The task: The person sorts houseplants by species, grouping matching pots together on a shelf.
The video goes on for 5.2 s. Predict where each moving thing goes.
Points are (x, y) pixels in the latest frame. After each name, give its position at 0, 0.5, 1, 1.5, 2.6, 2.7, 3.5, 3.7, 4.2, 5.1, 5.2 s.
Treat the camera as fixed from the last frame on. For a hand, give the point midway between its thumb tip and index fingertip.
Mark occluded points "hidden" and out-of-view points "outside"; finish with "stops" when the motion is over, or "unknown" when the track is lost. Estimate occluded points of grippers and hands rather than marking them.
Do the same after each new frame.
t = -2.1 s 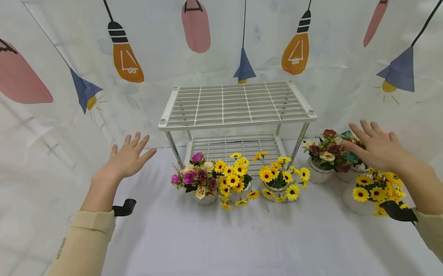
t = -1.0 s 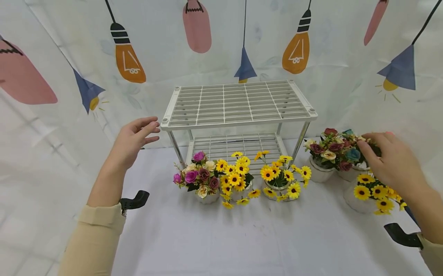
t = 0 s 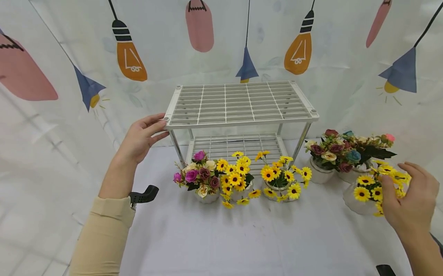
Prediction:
white pot of yellow sunflowers: (372, 192) (372, 192) (372, 192) (372, 192) (371, 189) (369, 189) (364, 184) (365, 182) (370, 172) (375, 135) (371, 129)
right hand: (394, 170) (410, 188) (399, 205) (376, 212) (365, 196) (363, 194) (359, 189) (360, 189) (358, 177) (360, 145) (354, 142)

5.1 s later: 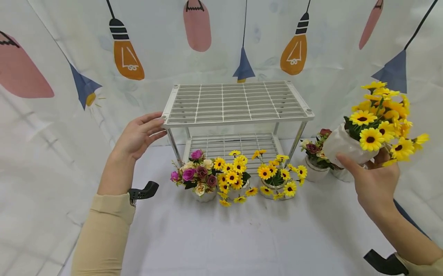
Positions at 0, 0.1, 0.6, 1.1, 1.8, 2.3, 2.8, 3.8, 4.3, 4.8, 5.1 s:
white pot of yellow sunflowers: (367, 133) (363, 127) (343, 107) (309, 89) (253, 70) (223, 66) (200, 69) (192, 74) stops
right hand: (353, 143) (348, 141) (327, 125) (293, 104) (241, 83) (215, 79) (191, 83) (190, 85) (209, 92) (249, 115) (279, 126)

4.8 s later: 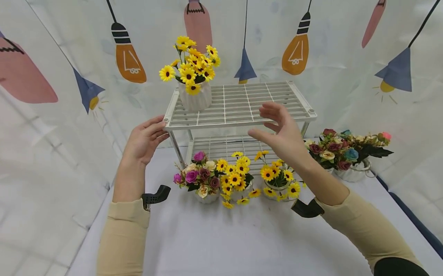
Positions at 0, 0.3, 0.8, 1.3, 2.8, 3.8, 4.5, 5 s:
white pot of burgundy, cream and teal roses: (328, 153) (328, 153) (328, 153) (328, 153) (327, 155) (328, 155) (331, 154) (340, 148)
right hand: (250, 116) (281, 127) (331, 145) (348, 169) (320, 165) (320, 161) (323, 162) (329, 157)

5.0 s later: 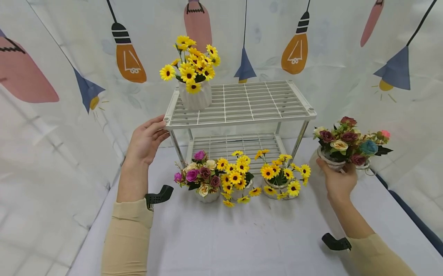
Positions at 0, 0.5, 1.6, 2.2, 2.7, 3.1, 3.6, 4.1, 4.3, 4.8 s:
white pot of burgundy, cream and teal roses: (339, 146) (356, 129) (337, 61) (281, 53) (252, 60) (242, 62) (235, 66) stops
right hand: (329, 156) (342, 136) (318, 77) (270, 67) (243, 70) (234, 72) (227, 75) (232, 78) (239, 83) (270, 98)

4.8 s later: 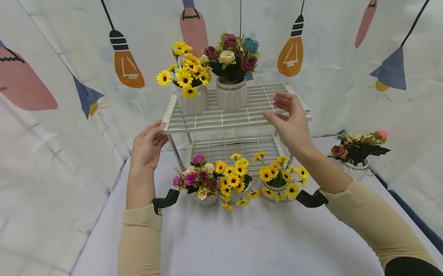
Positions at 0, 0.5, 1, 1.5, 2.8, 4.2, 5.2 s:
white pot of mixed roses with large dark leaves: (356, 153) (356, 153) (356, 153) (356, 153) (355, 154) (353, 135) (348, 86)
right hand: (265, 101) (304, 116) (329, 144) (335, 166) (352, 164) (349, 143) (342, 97)

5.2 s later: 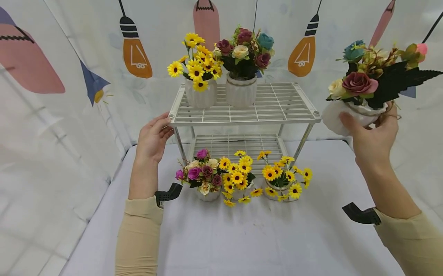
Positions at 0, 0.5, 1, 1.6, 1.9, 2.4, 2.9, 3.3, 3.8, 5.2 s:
white pot of mixed roses with large dark leaves: (368, 90) (342, 75) (310, 68) (292, 69) stops
right hand: (355, 101) (330, 86) (300, 79) (284, 75) (281, 76) (286, 81) (287, 89) (296, 104) (317, 141) (289, 185)

